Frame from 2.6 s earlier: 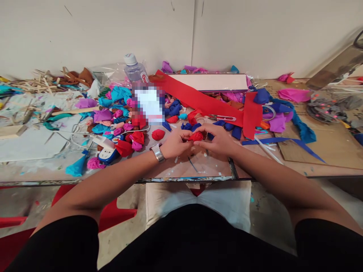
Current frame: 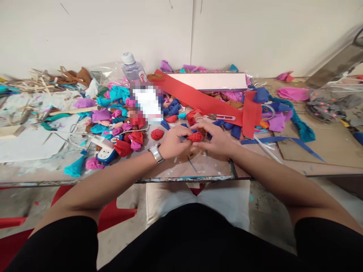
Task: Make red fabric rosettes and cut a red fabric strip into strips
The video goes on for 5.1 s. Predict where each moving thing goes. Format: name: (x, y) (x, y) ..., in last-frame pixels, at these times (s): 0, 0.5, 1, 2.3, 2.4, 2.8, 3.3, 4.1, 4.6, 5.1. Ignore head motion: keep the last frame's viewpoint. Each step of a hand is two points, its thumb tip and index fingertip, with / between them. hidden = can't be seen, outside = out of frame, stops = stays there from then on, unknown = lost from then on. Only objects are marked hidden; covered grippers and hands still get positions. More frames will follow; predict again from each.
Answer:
red fabric rosette: (196, 138) (197, 130) (196, 130) (197, 127) (197, 126) (195, 124) (196, 125) (198, 127) stops
left hand: (194, 140)/(194, 141) (196, 136)/(194, 138) (196, 135)/(195, 138) (193, 136)/(197, 136) (194, 136)/(197, 135) (194, 133)/(195, 131) (193, 134)/(195, 132) (195, 136)/(192, 132) (196, 137)/(188, 129) (197, 135)/(192, 124)

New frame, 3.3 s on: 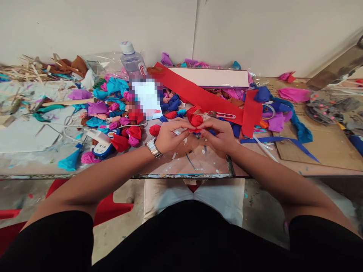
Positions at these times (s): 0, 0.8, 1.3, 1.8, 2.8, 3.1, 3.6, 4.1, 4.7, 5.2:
red fabric rosette: (196, 122) (198, 124) (197, 126) (197, 126) (197, 126) (197, 127) (197, 128) (196, 127) (193, 129) (192, 131)
left hand: (193, 131)/(195, 129) (195, 133)/(192, 129) (196, 134)/(188, 126) (197, 133)/(192, 121) (196, 132)/(194, 123) (196, 132)/(194, 122) (197, 133)/(192, 124) (197, 134)/(193, 125) (196, 138)/(195, 130) (200, 136)/(194, 133)
right hand: (200, 131)/(197, 131) (200, 133)/(197, 133) (198, 133)/(203, 132) (197, 134)/(203, 126) (196, 136)/(204, 123) (196, 137)/(204, 124) (194, 137)/(199, 123) (194, 135)/(198, 121) (193, 133)/(197, 131) (197, 133)/(196, 132)

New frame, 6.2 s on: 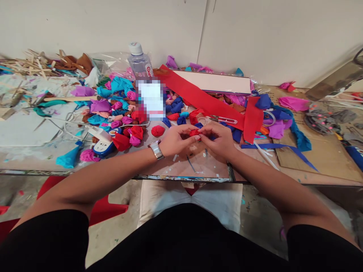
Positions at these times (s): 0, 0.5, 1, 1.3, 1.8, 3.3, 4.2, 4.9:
left hand: (201, 138)/(201, 133) (200, 133)/(199, 131) (199, 130)/(199, 129) (199, 130)/(199, 130) (198, 130)/(198, 129) (199, 131)/(198, 131) (200, 136)/(200, 131) (201, 142)/(200, 133)

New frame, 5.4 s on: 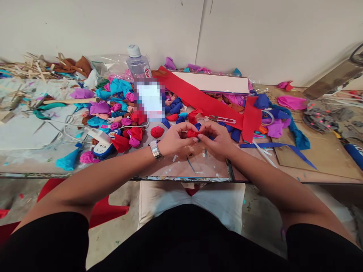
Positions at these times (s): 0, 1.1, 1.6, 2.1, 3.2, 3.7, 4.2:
red fabric rosette: (192, 134) (193, 130) (187, 130) (188, 125) (191, 128) (193, 130) (195, 129)
left hand: (199, 141)/(196, 133) (198, 136)/(195, 126) (188, 136)/(194, 126) (189, 132)/(191, 122) (191, 134)/(190, 124) (190, 136)/(189, 121) (193, 133)/(190, 124)
right hand: (197, 136)/(200, 134) (197, 134)/(200, 133) (193, 137)/(186, 134) (192, 134)/(188, 132) (193, 133)/(188, 122) (192, 136)/(185, 127) (192, 134)/(190, 128)

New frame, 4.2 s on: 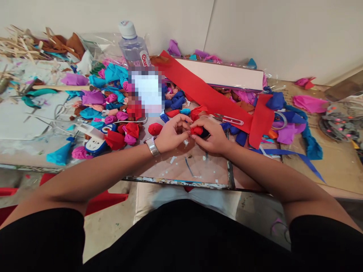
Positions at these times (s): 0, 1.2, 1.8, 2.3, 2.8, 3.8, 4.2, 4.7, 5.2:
right hand: (193, 135)/(191, 129) (196, 132)/(195, 127) (194, 131)/(195, 129) (196, 131)/(195, 133) (193, 135)/(193, 127) (193, 134)/(196, 125) stops

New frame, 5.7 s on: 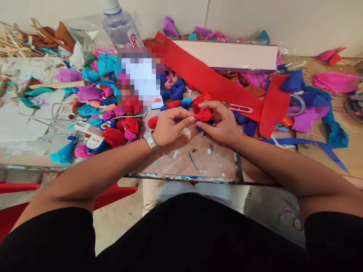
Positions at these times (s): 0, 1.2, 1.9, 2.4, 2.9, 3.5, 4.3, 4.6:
left hand: (197, 119)/(194, 119) (197, 120)/(194, 120) (199, 118)/(196, 123) (200, 120)/(197, 125) (200, 124)/(196, 128) (198, 121)/(194, 127) stops
right hand: (197, 127)/(199, 108) (200, 122)/(199, 114) (197, 127)/(198, 109) (197, 127)/(197, 115) (197, 123)/(198, 120) stops

